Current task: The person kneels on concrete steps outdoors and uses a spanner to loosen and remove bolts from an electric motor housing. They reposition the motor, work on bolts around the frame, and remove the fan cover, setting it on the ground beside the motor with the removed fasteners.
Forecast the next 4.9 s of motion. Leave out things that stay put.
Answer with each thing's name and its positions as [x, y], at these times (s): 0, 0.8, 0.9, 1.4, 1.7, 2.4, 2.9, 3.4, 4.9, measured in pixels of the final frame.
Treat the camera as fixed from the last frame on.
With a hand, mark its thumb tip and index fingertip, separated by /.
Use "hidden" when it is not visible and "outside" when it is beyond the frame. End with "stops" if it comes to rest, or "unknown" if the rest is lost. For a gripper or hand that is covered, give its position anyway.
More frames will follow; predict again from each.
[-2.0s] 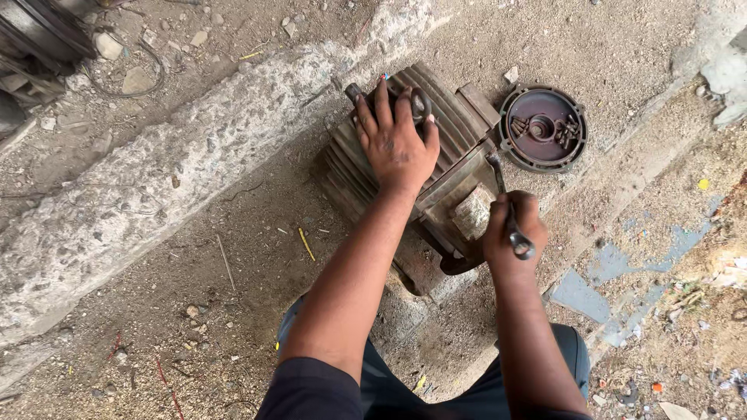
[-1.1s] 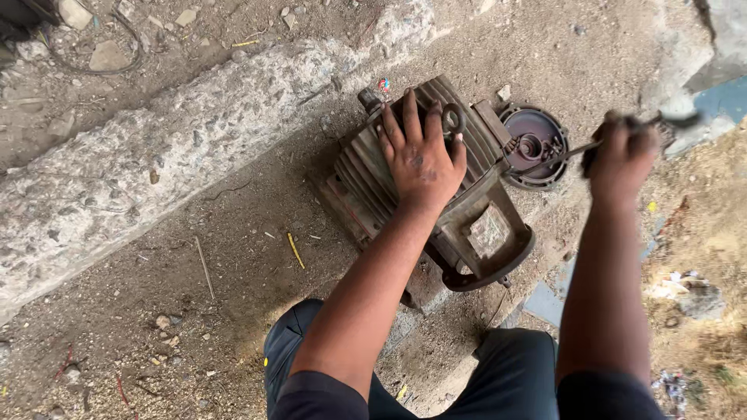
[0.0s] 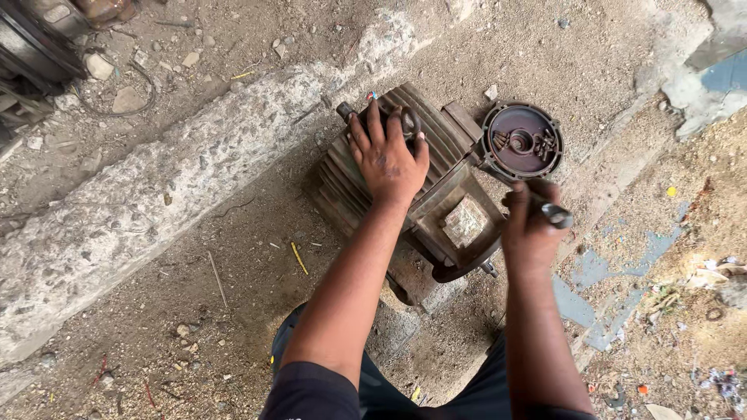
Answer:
silver offset ring spanner: [531, 201] [472, 204] [468, 208] [555, 124] [493, 162] [506, 212] [472, 218] [489, 203] [491, 188]
left hand: [420, 138]/[394, 112] [432, 141]/[407, 109] [431, 141]/[407, 108] [428, 142]/[403, 112] [422, 141]/[396, 114] [421, 139]/[396, 111] [433, 137]/[407, 108] [439, 137]/[412, 107] [421, 146]/[397, 121]
right hand: [521, 185]/[525, 185] [455, 226]/[462, 207] [456, 234]/[460, 213] [572, 98]/[563, 111] [483, 142]/[492, 160] [501, 198]/[505, 196] [458, 211]/[466, 212] [469, 198]/[479, 202] [480, 165]/[477, 167]

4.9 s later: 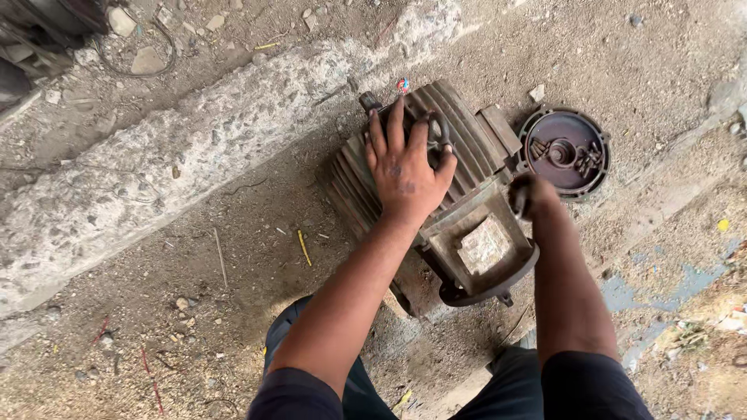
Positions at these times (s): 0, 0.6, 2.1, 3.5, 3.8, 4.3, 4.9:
silver offset ring spanner: [519, 201] [550, 238] [516, 225] [537, 159] [514, 169] [656, 209] [444, 297]
left hand: [448, 152]/[425, 121] [454, 148]/[431, 116] [466, 149]/[441, 111] [438, 146]/[415, 120] [438, 143]/[413, 118] [446, 138]/[422, 107] [445, 238]/[455, 243]
right hand: [511, 173]/[507, 176] [552, 232]/[556, 228] [501, 218]/[508, 217] [548, 130]/[541, 146] [532, 140]/[515, 156] [632, 189]/[634, 196] [415, 310]/[431, 300]

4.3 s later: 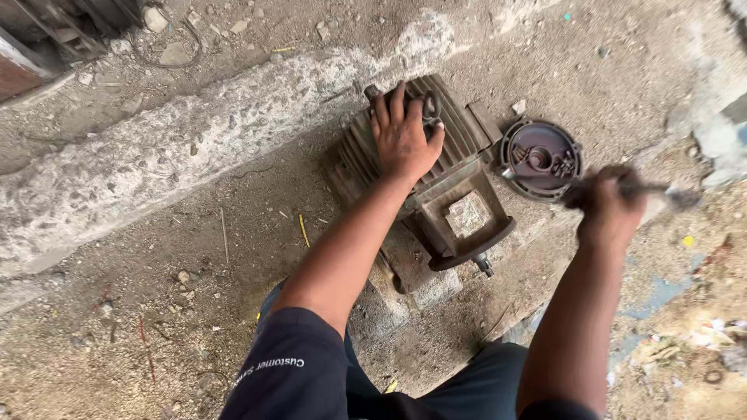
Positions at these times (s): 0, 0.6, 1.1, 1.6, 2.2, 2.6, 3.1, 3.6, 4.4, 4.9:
silver offset ring spanner: [613, 189] [433, 269] [410, 274] [404, 259] [506, 193] [503, 241] [394, 264] [397, 261] [522, 193] [519, 208]
left hand: [439, 129]/[419, 101] [435, 220]/[444, 226] [430, 237]/[439, 237] [412, 218]/[423, 222] [417, 215]/[431, 223] [436, 225]/[443, 227] [439, 222]/[446, 222] [423, 218]/[441, 219] [430, 222]/[444, 224] [441, 234]/[455, 232]
right hand: [593, 172]/[595, 179] [407, 276]/[421, 266] [380, 278]/[399, 262] [396, 262]/[400, 242] [519, 175]/[510, 189] [480, 230]/[473, 232] [383, 273]/[388, 255] [390, 270]/[392, 249] [498, 194]/[487, 205] [528, 198]/[516, 208]

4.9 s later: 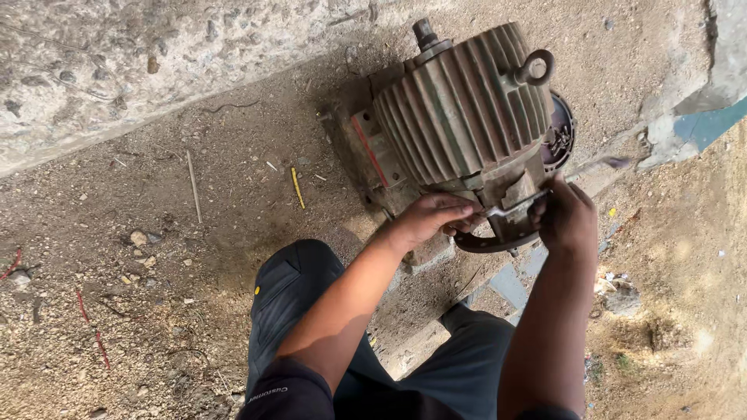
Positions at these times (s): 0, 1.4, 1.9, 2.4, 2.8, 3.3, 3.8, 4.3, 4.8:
silver offset ring spanner: [551, 190] [427, 240] [535, 173] [535, 175] [531, 169] [544, 243] [415, 237] [420, 236] [565, 189]
left hand: [466, 209]/[476, 206] [453, 209]/[465, 202] [447, 199]/[462, 200] [466, 200]/[473, 200] [470, 190]/[472, 193] [462, 192]/[460, 200] [443, 194]/[459, 188] [441, 219]/[466, 196] [421, 198]/[446, 186]
right hand: [559, 180]/[542, 187] [421, 242]/[427, 228] [539, 159]/[534, 174] [533, 163]/[528, 177] [529, 156]/[525, 162] [517, 236]/[525, 233] [410, 242]/[419, 225] [416, 240]/[420, 222] [551, 189]/[535, 190]

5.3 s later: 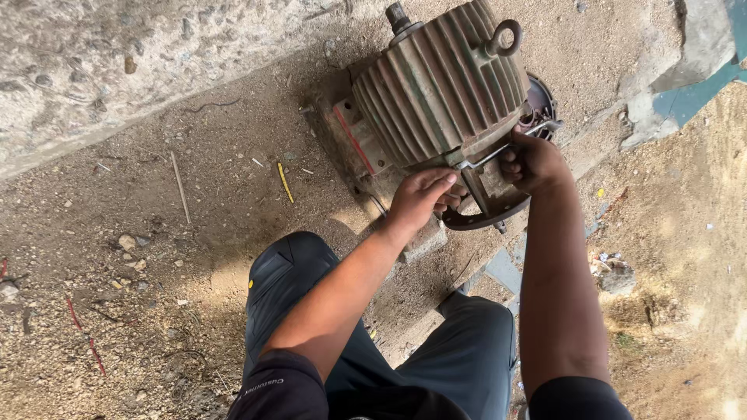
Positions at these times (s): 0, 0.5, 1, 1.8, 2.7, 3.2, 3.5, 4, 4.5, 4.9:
silver offset ring spanner: [508, 146] [512, 144] [509, 137] [516, 143] [527, 140] [551, 185] [551, 240] [486, 252] [507, 255] [404, 233]
left hand: [451, 179]/[456, 176] [458, 164]/[461, 167] [457, 161]/[460, 163] [458, 163]/[460, 170] [452, 170]/[456, 174] [465, 192]/[467, 190] [458, 173]/[460, 182] [456, 169]/[458, 172] [442, 162]/[429, 171] [431, 212]/[430, 208]
right hand: [516, 130]/[508, 142] [513, 129]/[511, 140] [511, 119]/[510, 132] [525, 122]/[545, 111] [542, 123]/[553, 107] [553, 174]/[558, 162] [545, 235]/[549, 221] [474, 251]/[502, 214] [528, 247]/[513, 240] [394, 286]/[395, 264]

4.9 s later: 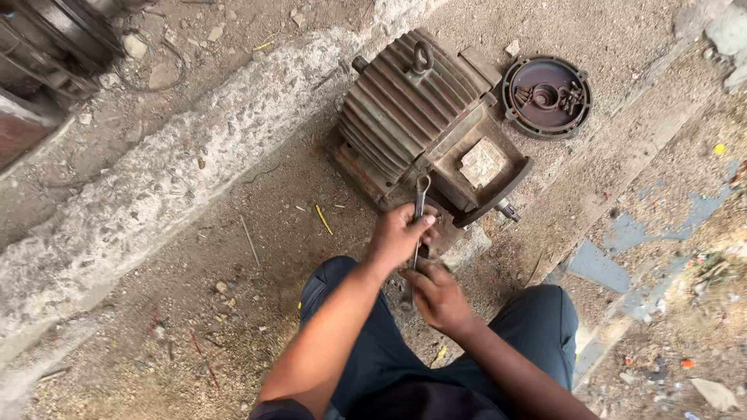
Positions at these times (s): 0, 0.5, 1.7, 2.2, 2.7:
silver offset ring spanner: [416, 240] [417, 218] [406, 227] [483, 137] [485, 133]
left hand: [434, 216]/[438, 213] [420, 185]/[400, 182] [433, 96]/[413, 61] [429, 97]/[411, 61] [424, 95]/[407, 60]
right hand: [419, 291]/[411, 269] [406, 221]/[410, 215] [398, 246]/[421, 212] [487, 121]/[490, 127] [486, 122]/[483, 131]

